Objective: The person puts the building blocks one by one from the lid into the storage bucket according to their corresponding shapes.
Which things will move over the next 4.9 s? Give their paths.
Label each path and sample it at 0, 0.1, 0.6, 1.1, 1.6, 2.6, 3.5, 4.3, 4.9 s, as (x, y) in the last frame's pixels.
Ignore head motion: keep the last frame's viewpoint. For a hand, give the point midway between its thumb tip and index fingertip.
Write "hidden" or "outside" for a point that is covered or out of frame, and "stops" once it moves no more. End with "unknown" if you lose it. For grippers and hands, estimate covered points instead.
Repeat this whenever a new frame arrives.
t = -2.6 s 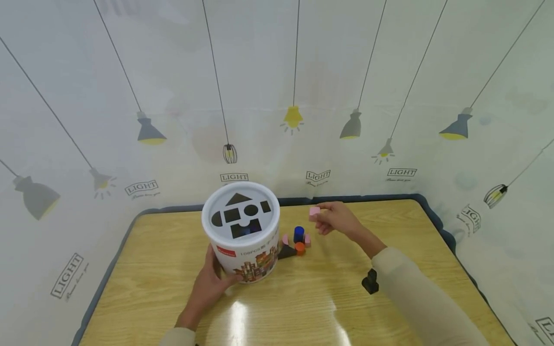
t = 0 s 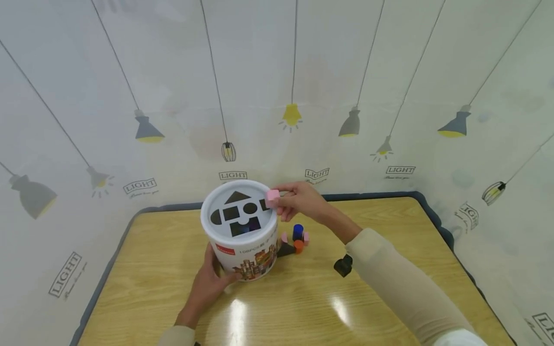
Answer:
pink cube block: (273, 198) (271, 198) (263, 200) (254, 202) (249, 205) (237, 206) hidden hidden hidden
right hand: (271, 196) (270, 196) (261, 199) (254, 199) (249, 203) (238, 209) (236, 201) (271, 190) (287, 195)

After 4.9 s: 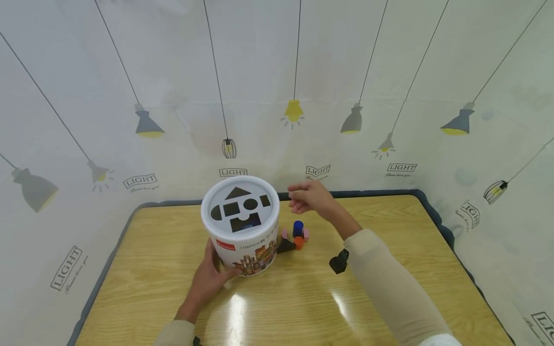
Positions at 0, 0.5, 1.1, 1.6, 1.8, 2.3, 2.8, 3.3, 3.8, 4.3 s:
small pink rectangular block: (306, 233) (306, 233) (306, 233) (307, 233) (306, 232) (306, 230) (311, 225) (311, 219) (309, 212) (299, 207)
right hand: (288, 191) (299, 203) (306, 217) (305, 225) (305, 228) (304, 231) (308, 225) (309, 219) (306, 212) (296, 207)

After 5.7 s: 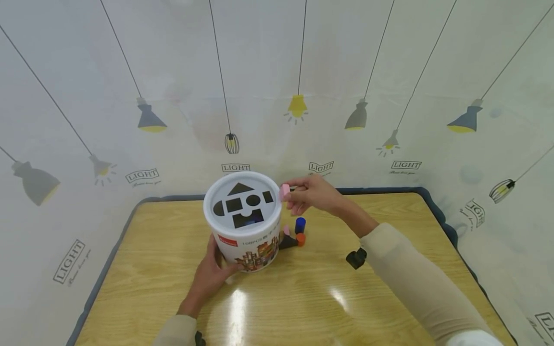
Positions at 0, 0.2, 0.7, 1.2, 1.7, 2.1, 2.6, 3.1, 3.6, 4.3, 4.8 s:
small pink rectangular block: (285, 192) (280, 193) (273, 191) (269, 193) hidden hidden hidden hidden hidden hidden hidden
right hand: (282, 191) (278, 191) (270, 190) (268, 193) (272, 188) (283, 186) (295, 200) (300, 209) (300, 217) (298, 224) (300, 223)

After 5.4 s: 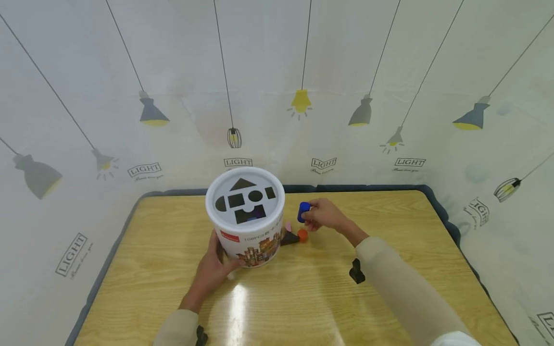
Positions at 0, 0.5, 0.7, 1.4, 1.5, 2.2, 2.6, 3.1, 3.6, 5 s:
blue cylinder block: (304, 211) (298, 209) (296, 209) (293, 208) (293, 208) (293, 204) (291, 200) (290, 196) (284, 191) (256, 187)
right hand: (302, 214) (297, 211) (295, 211) (290, 209) (290, 209) (291, 208) (288, 204) (289, 200) (282, 196) (257, 190)

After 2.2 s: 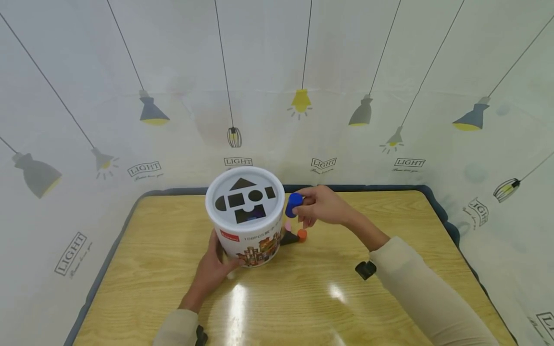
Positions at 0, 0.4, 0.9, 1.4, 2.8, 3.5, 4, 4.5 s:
blue cylinder block: (293, 204) (291, 199) (290, 195) (284, 191) (257, 187) hidden hidden hidden
right hand: (291, 207) (288, 203) (289, 199) (282, 195) (257, 190) (266, 183) (283, 181) (290, 189)

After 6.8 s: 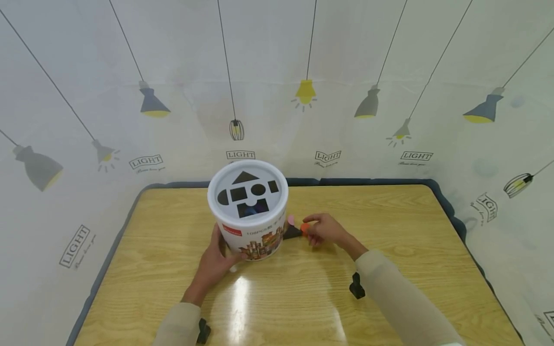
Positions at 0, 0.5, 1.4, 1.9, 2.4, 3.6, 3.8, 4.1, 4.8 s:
orange cylinder block: (305, 229) (305, 228) (306, 211) (305, 206) (298, 204) (296, 193) (297, 193) (296, 191) (290, 187)
right hand: (303, 223) (302, 226) (301, 210) (300, 205) (294, 203) (292, 194) (293, 194) (292, 193) (285, 189)

